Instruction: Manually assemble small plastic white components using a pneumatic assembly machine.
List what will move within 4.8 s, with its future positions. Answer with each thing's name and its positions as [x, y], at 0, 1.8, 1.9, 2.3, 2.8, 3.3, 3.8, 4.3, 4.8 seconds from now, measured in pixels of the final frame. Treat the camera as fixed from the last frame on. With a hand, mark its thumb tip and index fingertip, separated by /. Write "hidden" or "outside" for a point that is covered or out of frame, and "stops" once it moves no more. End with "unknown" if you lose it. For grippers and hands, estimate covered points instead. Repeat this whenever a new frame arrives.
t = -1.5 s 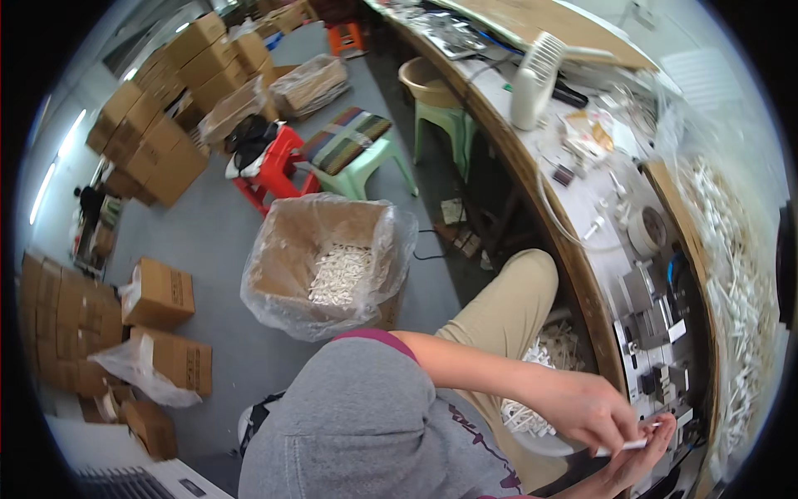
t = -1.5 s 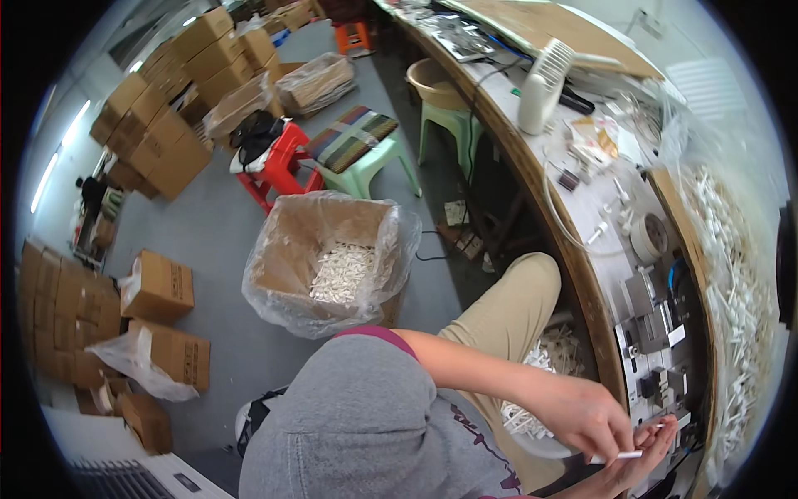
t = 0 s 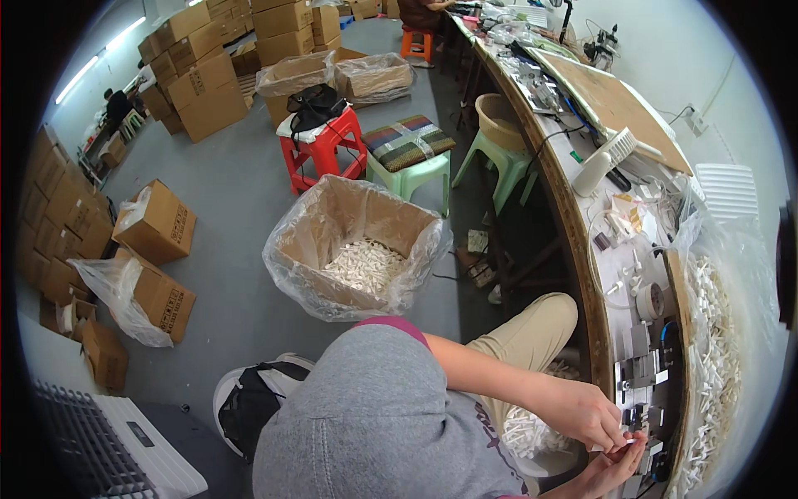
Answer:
white plastic nozzle tube: [622, 442] [635, 421] [635, 420] [637, 414] [642, 412] hidden hidden hidden hidden
white plastic nozzle tube: hidden [699, 411] [699, 411] [705, 425] [664, 436] [634, 431] [642, 412] [642, 416] hidden
left hand: [589, 449]/[605, 448] [613, 424]/[625, 423] [613, 422]/[625, 422] [613, 422]/[624, 421] [615, 423]/[627, 421] [660, 436]/[674, 427] [644, 416]/[644, 410] [688, 382]/[694, 383] [697, 370]/[699, 368]
right hand: [641, 440]/[636, 429] [695, 411]/[702, 406] [694, 412]/[701, 407] [704, 426]/[707, 424] [648, 445]/[662, 441] [614, 441]/[629, 437] [614, 432]/[627, 421] [615, 432]/[623, 429] [676, 426]/[685, 422]

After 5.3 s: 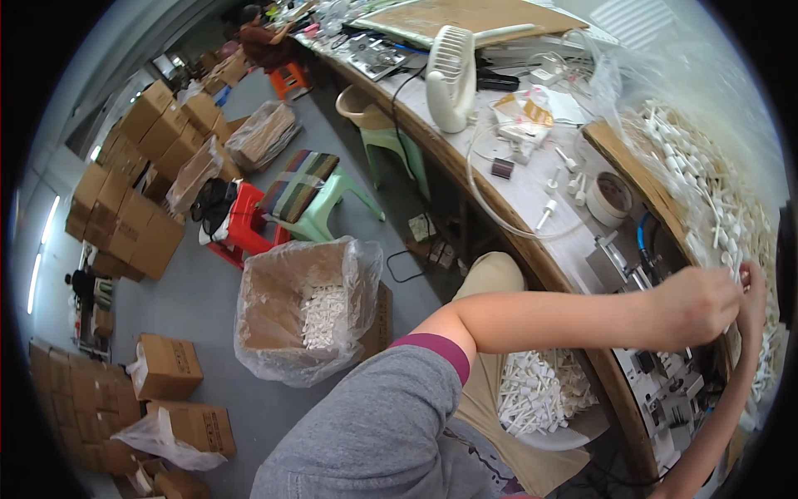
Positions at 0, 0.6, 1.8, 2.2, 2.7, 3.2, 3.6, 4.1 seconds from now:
white plastic nozzle tube: [738, 287] [663, 357] hidden hidden hidden hidden hidden hidden
white plastic nozzle tube: hidden hidden [717, 386] [674, 411] [665, 348] [661, 362] hidden hidden
white plastic nozzle tube: hidden hidden [748, 389] [709, 403] [679, 427] [655, 402] [658, 348] [662, 362]
white plastic nozzle tube: hidden hidden [736, 411] [703, 416] [697, 401] [660, 422] [677, 415] [672, 400]
left hand: [715, 331]/[716, 318] [632, 394]/[642, 379] [637, 392]/[671, 361] [630, 425]/[662, 405] [626, 380]/[641, 370] [627, 417]/[658, 398] [622, 381]/[640, 370] [660, 373]/[673, 355]
right hand: [737, 288]/[742, 270] [739, 286]/[740, 261] [736, 387]/[734, 373] [709, 403]/[704, 391] [675, 407]/[692, 400] [651, 403]/[673, 393] [646, 408]/[689, 401] [644, 410]/[664, 408]

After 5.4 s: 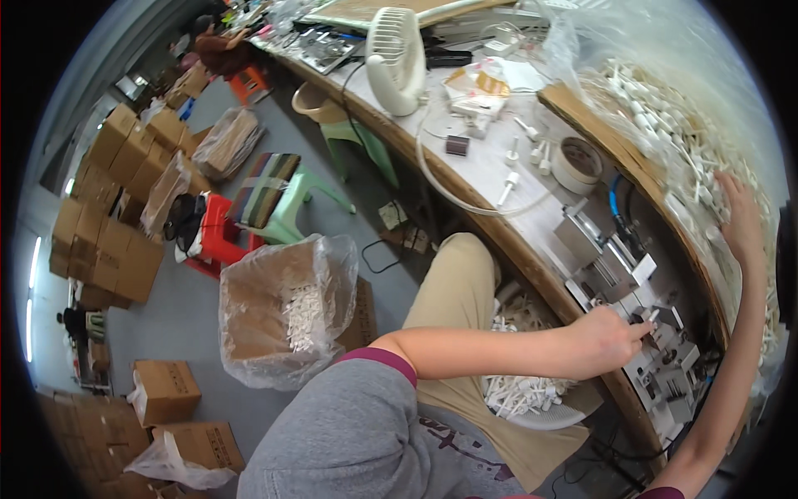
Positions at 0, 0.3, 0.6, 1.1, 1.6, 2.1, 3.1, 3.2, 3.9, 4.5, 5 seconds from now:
white plastic nozzle tube: hidden hidden hidden [748, 323] [641, 370] [647, 316] hidden hidden hidden hidden hidden
white plastic nozzle tube: hidden hidden hidden hidden [664, 364] [685, 378] [642, 321] [641, 320] hidden hidden hidden
white plastic nozzle tube: hidden hidden hidden hidden hidden hidden [715, 240] [720, 240] [646, 304] [642, 318] [646, 315]
left hand: [616, 356]/[627, 343] [619, 354]/[621, 344] [616, 358]/[616, 349] [613, 352]/[614, 342] [627, 380]/[647, 355] [611, 354]/[628, 343] [709, 245]/[716, 228] [712, 242]/[722, 226] [620, 320]/[648, 301] [616, 345]/[641, 329] [611, 352]/[629, 343]
right hand: [726, 202]/[725, 179] [721, 204]/[722, 202] [738, 227]/[739, 217] [741, 312]/[743, 298] [653, 385]/[662, 375] [651, 387]/[679, 369] [616, 359]/[628, 349] [612, 357]/[627, 344] [622, 371]/[640, 358] [629, 356]/[648, 335] [735, 315]/[740, 304]

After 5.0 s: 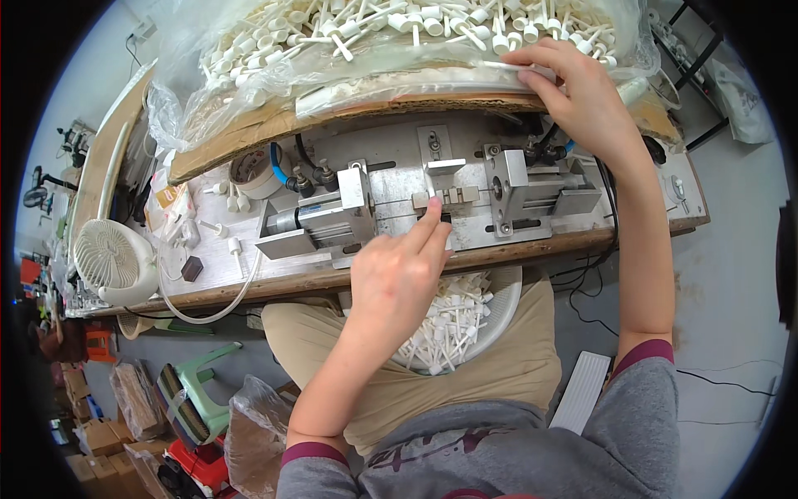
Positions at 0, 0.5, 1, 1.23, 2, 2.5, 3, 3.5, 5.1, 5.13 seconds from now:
white plastic nozzle tube: [517, 69] [501, 162] [435, 211] [431, 191] hidden hidden hidden hidden hidden hidden
white plastic nozzle tube: hidden hidden hidden hidden [426, 97] [393, 248] [262, 321] [314, 335] [430, 196] [431, 195]
left hand: [442, 256]/[444, 232] [435, 236]/[437, 201] [324, 57]/[329, 52] [327, 39]/[339, 19] [444, 110]/[442, 92] [421, 294]/[410, 250] [281, 346]/[265, 323] [329, 347]/[309, 326] [439, 256]/[440, 234] [437, 256]/[439, 235]
right hand: [522, 71]/[515, 54] [508, 210]/[488, 153] [461, 266]/[453, 245] [455, 256]/[455, 245] [533, 51]/[491, 23] [482, 40]/[470, 18] [505, 32]/[506, 24] [515, 41]/[510, 32] [488, 72]/[485, 53] [486, 70]/[484, 55]

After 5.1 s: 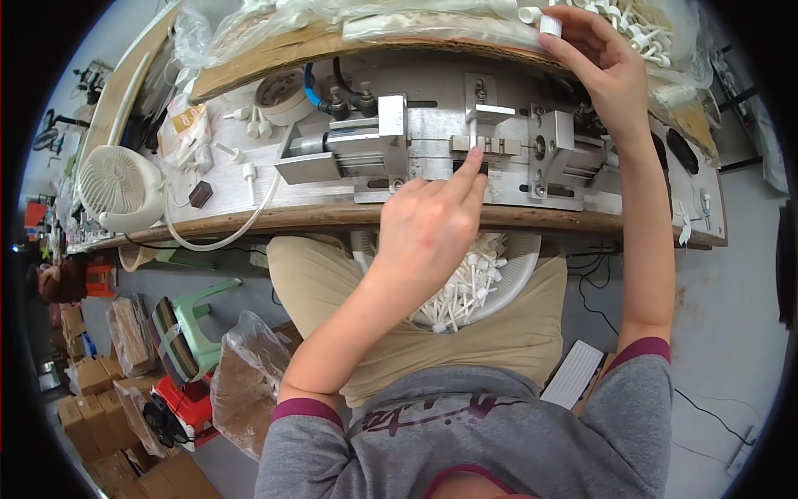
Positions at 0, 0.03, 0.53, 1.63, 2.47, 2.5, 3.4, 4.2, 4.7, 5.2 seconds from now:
white plastic nozzle tube: [550, 24] [551, 24] [559, 76] hidden hidden hidden hidden hidden hidden hidden
white plastic nozzle tube: hidden hidden hidden [485, 145] [483, 163] [483, 163] hidden hidden hidden hidden
white plastic nozzle tube: hidden hidden hidden hidden [540, 118] [535, 132] [505, 174] hidden hidden hidden
white plastic nozzle tube: hidden hidden hidden hidden hidden hidden [431, 29] [487, 215] [470, 170] [472, 137]
left hand: [472, 205]/[478, 183] [469, 205]/[475, 183] [478, 206]/[482, 175] [465, 181]/[484, 151] [493, 163]/[494, 133] [502, 122]/[501, 91] [437, 91]/[458, 26] [471, 264]/[493, 232] [468, 216]/[481, 187] [469, 202]/[477, 177]
right hand: [552, 35]/[551, 18] [551, 33]/[550, 19] [555, 117]/[568, 84] [562, 56]/[568, 43] [535, 163]/[545, 134] [529, 181]/[538, 154] outside outside outside [536, 20]/outside

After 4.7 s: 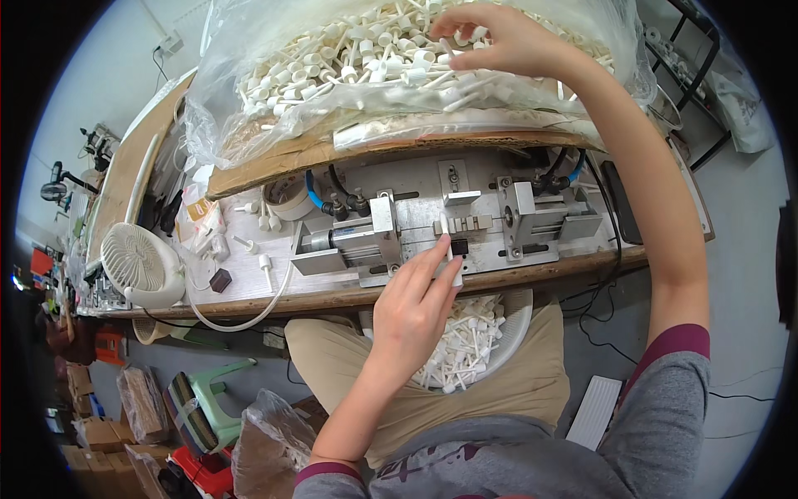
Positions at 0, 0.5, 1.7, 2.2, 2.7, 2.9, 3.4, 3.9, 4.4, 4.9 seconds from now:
white plastic nozzle tube: [449, 248] [448, 218] hidden hidden hidden hidden hidden hidden hidden hidden
white plastic nozzle tube: hidden hidden [465, 234] [452, 221] [453, 235] hidden hidden hidden hidden hidden
white plastic nozzle tube: hidden hidden [494, 274] [539, 233] [489, 238] [448, 241] [450, 218] [450, 219] hidden hidden
bunch of white plastic nozzle tubes: hidden hidden hidden hidden hidden hidden hidden hidden [555, 96] [434, 274]
left hand: [454, 287]/[460, 261] [453, 275]/[457, 252] [482, 280]/[456, 226] [458, 278]/[461, 255] [480, 287]/[484, 252] [454, 282]/[453, 255] [456, 277]/[455, 255] [456, 277]/[455, 257] [515, 315]/[471, 226] [423, 253]/[451, 228]
right hand: [467, 64]/[439, 34] [485, 98]/[472, 72] [489, 259]/[471, 228] [526, 233]/[517, 225] [493, 217]/[481, 212] [509, 93]/[508, 74] [487, 93]/[483, 69] [501, 84]/[495, 65] [542, 100]/[533, 74] [464, 301]/[450, 256]

